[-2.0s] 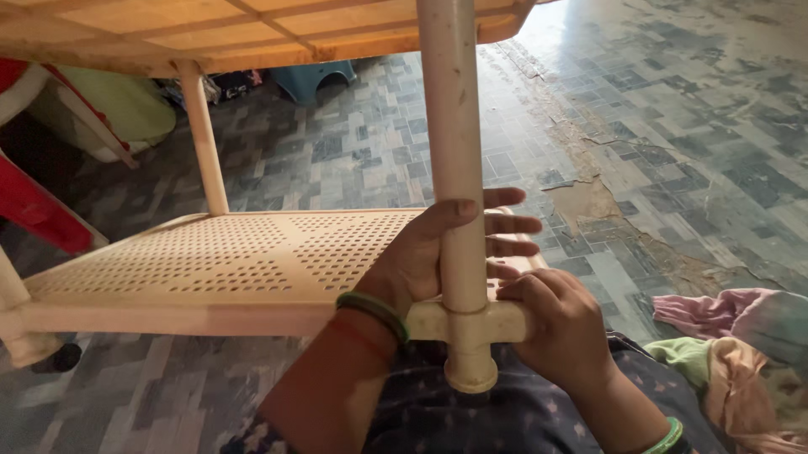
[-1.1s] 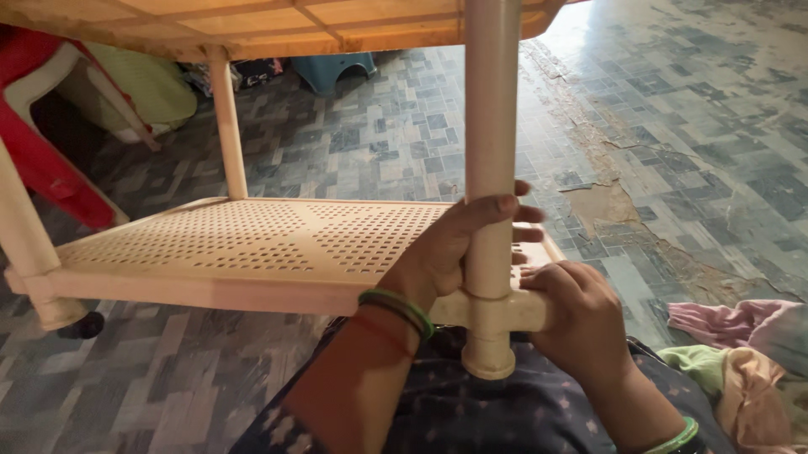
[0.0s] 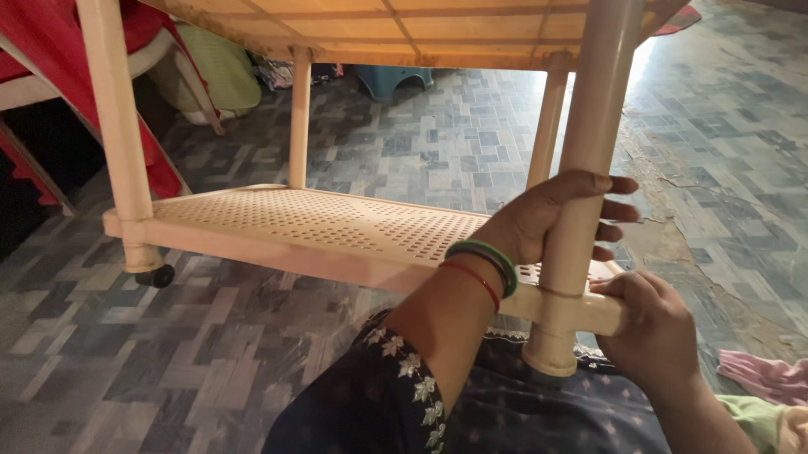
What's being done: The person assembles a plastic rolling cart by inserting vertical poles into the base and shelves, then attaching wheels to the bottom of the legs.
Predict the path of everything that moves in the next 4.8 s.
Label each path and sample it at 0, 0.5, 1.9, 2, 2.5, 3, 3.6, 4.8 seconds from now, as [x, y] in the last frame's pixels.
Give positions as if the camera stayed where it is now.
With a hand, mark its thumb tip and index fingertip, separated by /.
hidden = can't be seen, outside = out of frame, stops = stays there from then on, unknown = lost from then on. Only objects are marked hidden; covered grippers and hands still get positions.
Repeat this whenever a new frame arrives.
beige plastic pole: [590, 139] [595, 128] [612, 108] [613, 104] [612, 108] [615, 121] [616, 122] [610, 115]
left hand: [607, 183]/[633, 187] [626, 177]/[607, 193] [514, 293]/[536, 255] [521, 287]/[534, 265] [533, 300]/[541, 271] [531, 305]/[536, 278] [532, 307]/[536, 281] [533, 298]/[537, 280]
right hand: [591, 305]/[603, 291] [605, 300]/[606, 285] [602, 310]/[607, 274] [588, 263]/[603, 213] [560, 221]/[578, 198] [578, 227]/[568, 208] [564, 213]/[585, 192] [568, 124]/[589, 117]

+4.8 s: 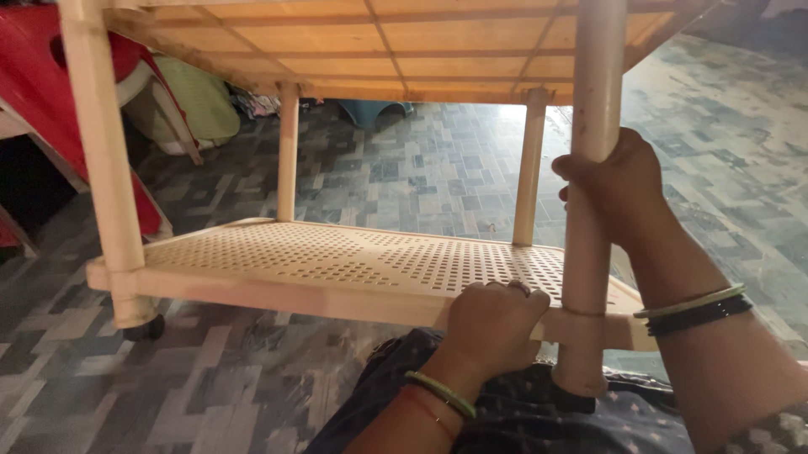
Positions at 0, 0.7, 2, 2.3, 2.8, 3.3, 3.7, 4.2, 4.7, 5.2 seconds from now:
beige plastic two-shelf cart: [369, 256] [373, 262] [376, 263] [375, 266] [363, 269] [358, 280] [355, 290] [368, 293] [380, 290] [370, 282]
beige plastic pole: [593, 151] [615, 145] [587, 162] [595, 164] [601, 190] [601, 227] [584, 264] [573, 317] [574, 311] [581, 280]
left hand: [530, 332]/[532, 313] [533, 313]/[540, 295] [535, 340]/[536, 317] [531, 347]/[536, 320] [535, 383]/[534, 354] [539, 406]/[528, 376] [599, 303]/[550, 235] [637, 248]/[628, 232] [643, 281]/[628, 264] [651, 240]/[634, 228]
right hand: [556, 162]/[574, 154] [580, 144]/[608, 133] [555, 173]/[567, 167] [567, 175]/[580, 156] [592, 215]/[567, 182] [576, 300]/[560, 295] [566, 339]/[549, 330] [554, 387]/[527, 349] [707, 151]/[751, 122] [655, 212]/[705, 170]

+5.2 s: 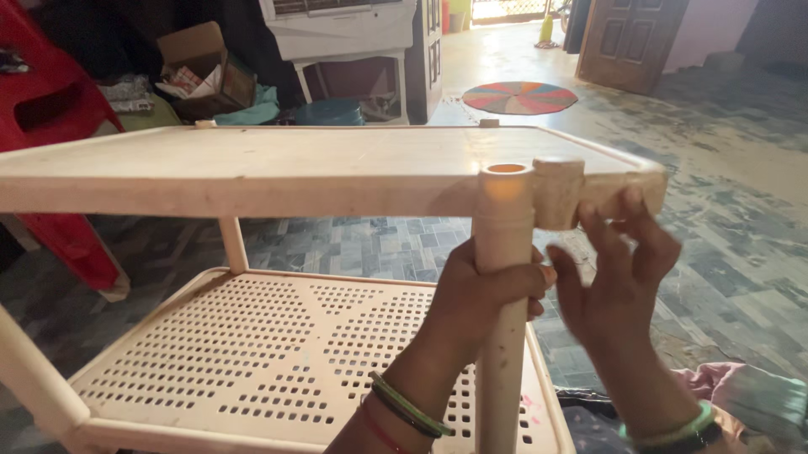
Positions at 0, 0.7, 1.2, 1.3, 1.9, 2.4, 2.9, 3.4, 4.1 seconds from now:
beige plastic two-shelf cart: [318, 334] [319, 346] [320, 341] [323, 345] [321, 347] [325, 345] [316, 346] [315, 353] [332, 340]
beige plastic pole: [502, 315] [516, 332] [518, 297] [523, 307] [523, 320] [528, 317] [524, 326] [525, 339] [448, 275]
left hand: [547, 278]/[537, 267] [565, 300]/[546, 274] [548, 375]/[549, 346] [551, 388]/[550, 369] [556, 389]/[541, 370] [567, 370]/[531, 350] [536, 418]/[563, 388] [548, 438]/[546, 432] [496, 328]/[495, 321]
right hand: [557, 251]/[585, 216] outside/[488, 446] [524, 399]/[494, 383] [548, 387]/[506, 367] [505, 375]/[512, 339] [503, 369]/[507, 338] [526, 412]/[520, 403] [522, 386]/[511, 382] [501, 384]/[492, 383]

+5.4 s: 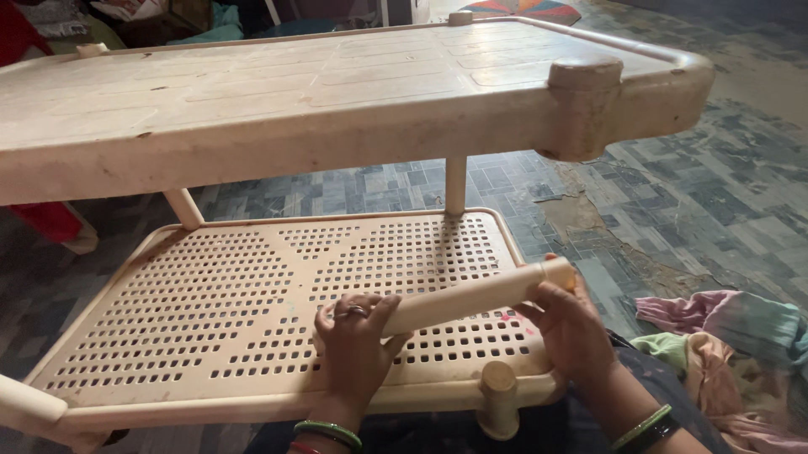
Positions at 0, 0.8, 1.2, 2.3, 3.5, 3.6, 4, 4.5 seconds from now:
beige plastic pole: [454, 303] [416, 314] [412, 315] [510, 254] [556, 276] [555, 276] [568, 269] [557, 265]
left hand: [409, 336]/[394, 298] [383, 337]/[380, 293] [385, 338]/[376, 293] [390, 334]/[383, 322] [451, 306]/[439, 279] [485, 284]/[477, 260] [536, 269]/[519, 240] [517, 268]/[507, 244]
right hand: [548, 283]/[544, 259] [494, 318]/[497, 298] [490, 326]/[495, 298] [552, 292]/[567, 294] [590, 287]/[584, 300] [590, 289]/[583, 302] [601, 294]/[593, 298] [580, 306]/[590, 303]

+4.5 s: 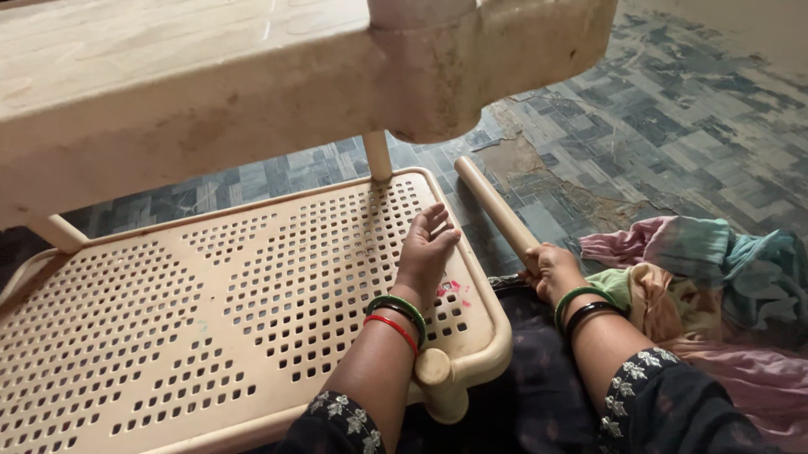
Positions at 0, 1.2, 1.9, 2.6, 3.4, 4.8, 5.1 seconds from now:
beige plastic two-shelf cart: [212, 296] [212, 296] [212, 296] [212, 296] [212, 296] [212, 296] [186, 295]
left hand: [454, 231]/[443, 206] [447, 236]/[441, 212] [443, 236]/[439, 213] [445, 238]/[441, 215] [434, 261]/[431, 237] [406, 371]/[424, 332] [383, 358]/[406, 322]
right hand: [528, 252]/[538, 246] [522, 266]/[543, 251] [518, 264]/[530, 244] [514, 260]/[523, 243] [454, 260]/[453, 238] [444, 374]/[439, 335] [434, 337]/[436, 312]

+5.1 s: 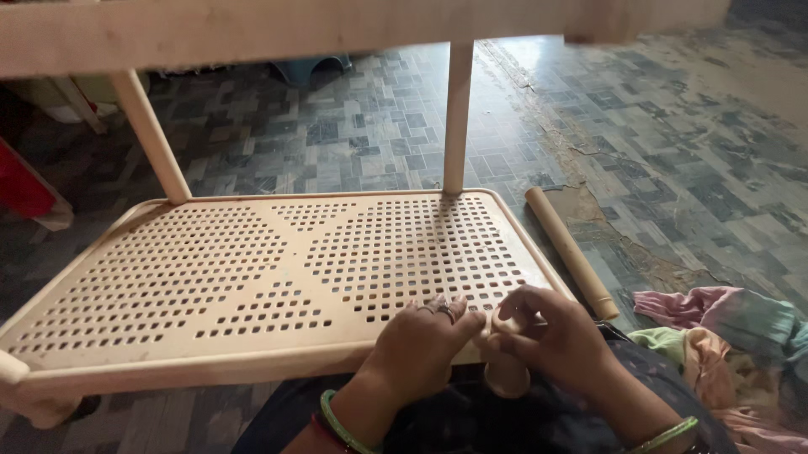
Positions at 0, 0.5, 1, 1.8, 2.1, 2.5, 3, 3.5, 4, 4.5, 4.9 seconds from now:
beige plastic two-shelf cart: [293, 252] [296, 233] [311, 201] [311, 205] [311, 205] [315, 201] [317, 198] [313, 199] [309, 200] [315, 197] [321, 194]
black caster wheel with beige stem: [506, 377] [506, 377] [535, 251] [536, 256] [537, 257] [544, 247] [537, 254] [545, 252] [532, 262] [566, 272] [610, 266]
left hand: [448, 348]/[476, 320] [472, 291]/[497, 258] [486, 214]/[501, 179] [507, 212]/[505, 184] [508, 210]/[504, 184] [509, 210]/[505, 183] [507, 207]/[504, 179] [507, 207]/[505, 183] [507, 208]/[502, 186] [513, 209]/[504, 178] [510, 209]/[501, 179]
right hand: [499, 340]/[504, 318] [527, 243]/[542, 230] [530, 222]/[546, 182] [549, 242]/[515, 236] [540, 244]/[522, 237] [512, 259]/[538, 241] [566, 233]/[515, 241] [512, 259]/[556, 253] [557, 253]/[506, 251] [571, 284]/[546, 265] [620, 271]/[587, 262]

